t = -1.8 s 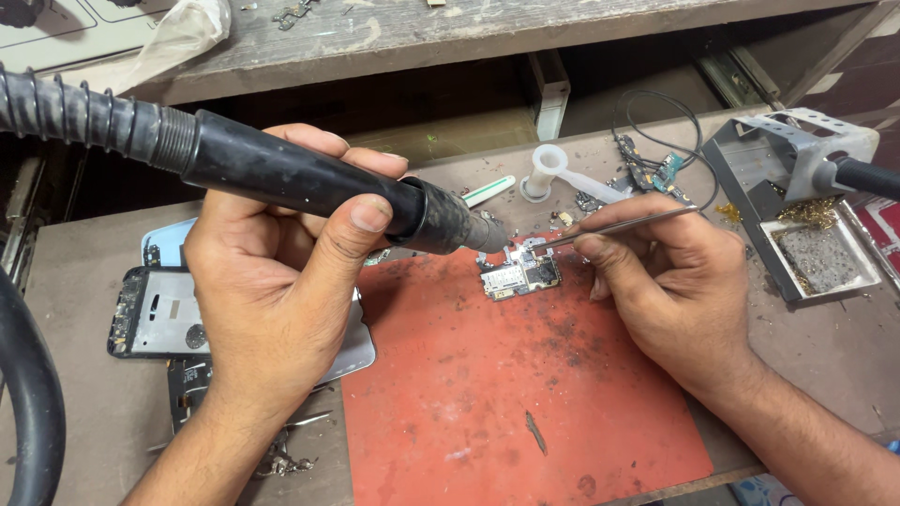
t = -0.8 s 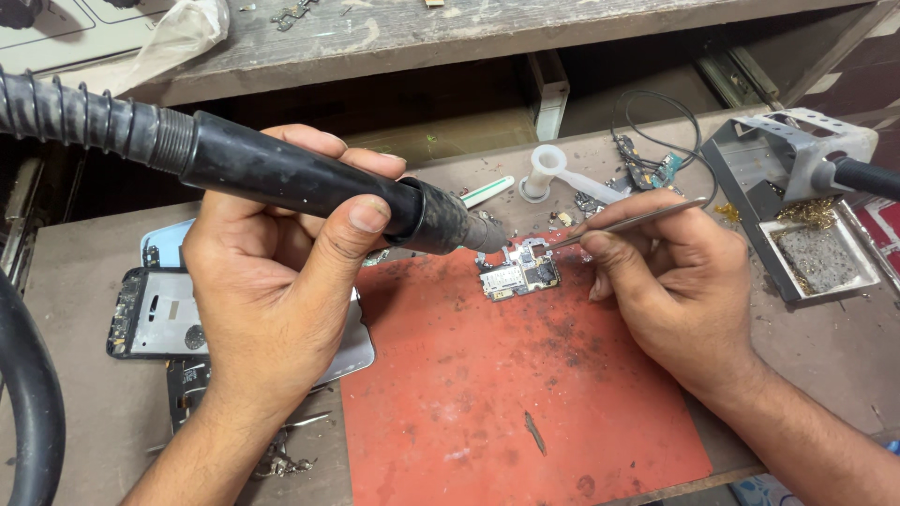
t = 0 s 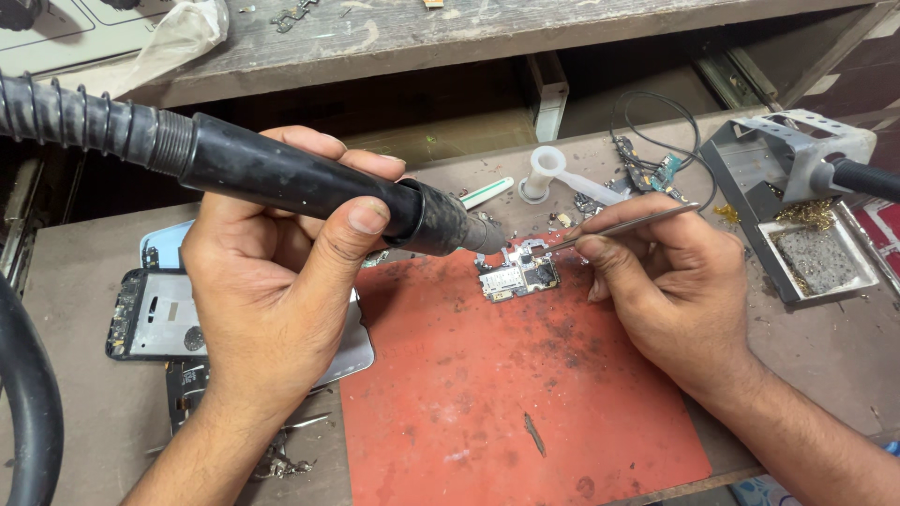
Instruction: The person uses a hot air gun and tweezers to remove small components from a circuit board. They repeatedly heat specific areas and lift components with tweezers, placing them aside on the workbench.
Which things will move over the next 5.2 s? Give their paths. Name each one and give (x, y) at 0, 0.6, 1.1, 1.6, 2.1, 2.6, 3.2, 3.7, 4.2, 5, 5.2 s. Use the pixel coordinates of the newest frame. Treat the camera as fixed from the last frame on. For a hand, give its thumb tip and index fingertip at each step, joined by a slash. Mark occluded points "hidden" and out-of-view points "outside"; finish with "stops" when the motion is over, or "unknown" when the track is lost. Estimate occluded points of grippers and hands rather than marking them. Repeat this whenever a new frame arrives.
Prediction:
metal tweezers: (617, 228) (617, 229) (615, 232) (614, 233) (616, 231) (614, 233) (620, 227) (636, 210) (657, 188) (589, 198) (593, 193)
right hand: (591, 240)/(591, 231) (590, 242)/(591, 229) (586, 243)/(584, 235) (587, 243)/(585, 238) (589, 240)/(588, 232) (589, 244)/(584, 234) (594, 237)/(593, 229) (613, 230)/(622, 182) (640, 203)/(644, 171) (585, 213)/(572, 183) (583, 215)/(571, 189)

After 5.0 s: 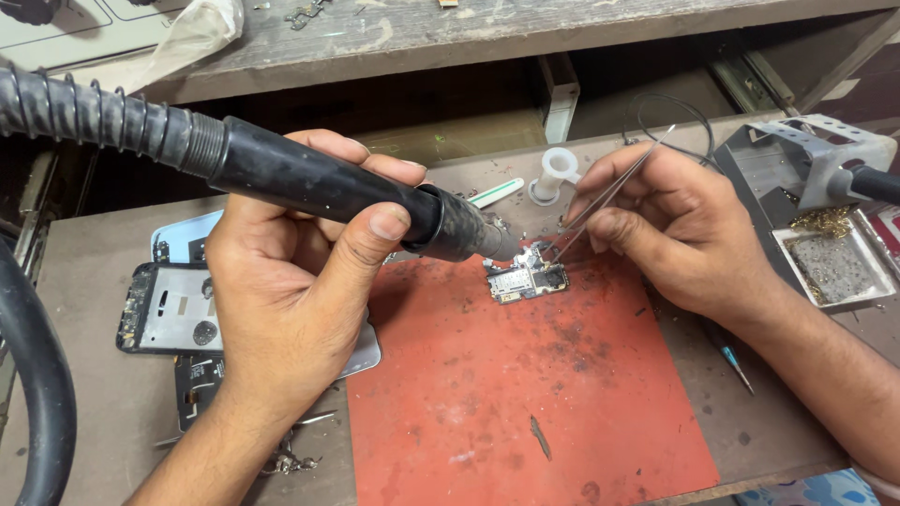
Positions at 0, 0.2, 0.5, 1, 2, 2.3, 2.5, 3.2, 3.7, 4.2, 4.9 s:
black hot air gun: (335, 188) (333, 188) (328, 190) (331, 188) (334, 190) (333, 189) (332, 191) (364, 206) (338, 201) stops
metal tweezers: (605, 201) (609, 196) (606, 200) (604, 201) (614, 199) (620, 205) (635, 193) (638, 192) (620, 212) stops
left hand: (394, 211)/(351, 166) (392, 215)/(350, 167) (388, 216)/(346, 162) (392, 214)/(349, 166) (393, 212)/(351, 170) (391, 211)/(350, 169) (393, 211)/(352, 169) (418, 228)/(377, 182) (398, 218)/(358, 164) (396, 217)/(357, 175) (396, 218)/(357, 176)
right hand: (600, 216)/(588, 185) (599, 218)/(587, 192) (598, 219)/(585, 198) (597, 221)/(583, 200) (604, 221)/(599, 201) (606, 229)/(605, 209) (616, 219)/(621, 202) (616, 220)/(618, 203) (601, 237)/(599, 215) (603, 240)/(601, 220) (600, 241)/(598, 223)

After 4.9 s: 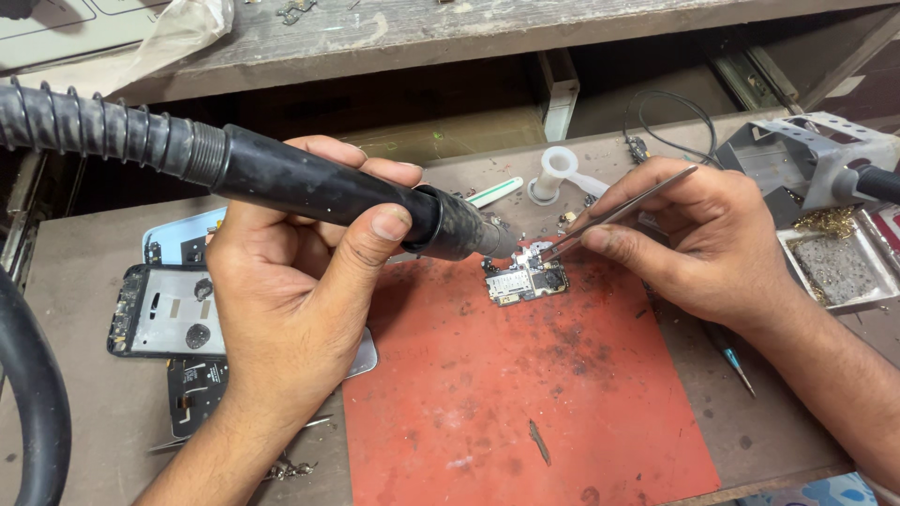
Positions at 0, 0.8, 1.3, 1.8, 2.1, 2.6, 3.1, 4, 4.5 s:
black hot air gun: (335, 193) (334, 193) (340, 196) (355, 204) (359, 206) (353, 202) stops
left hand: (393, 213)/(354, 170) (393, 214)/(352, 169) (399, 220)/(359, 172) (409, 230)/(368, 178) (409, 232)/(370, 173) (407, 225)/(367, 165) stops

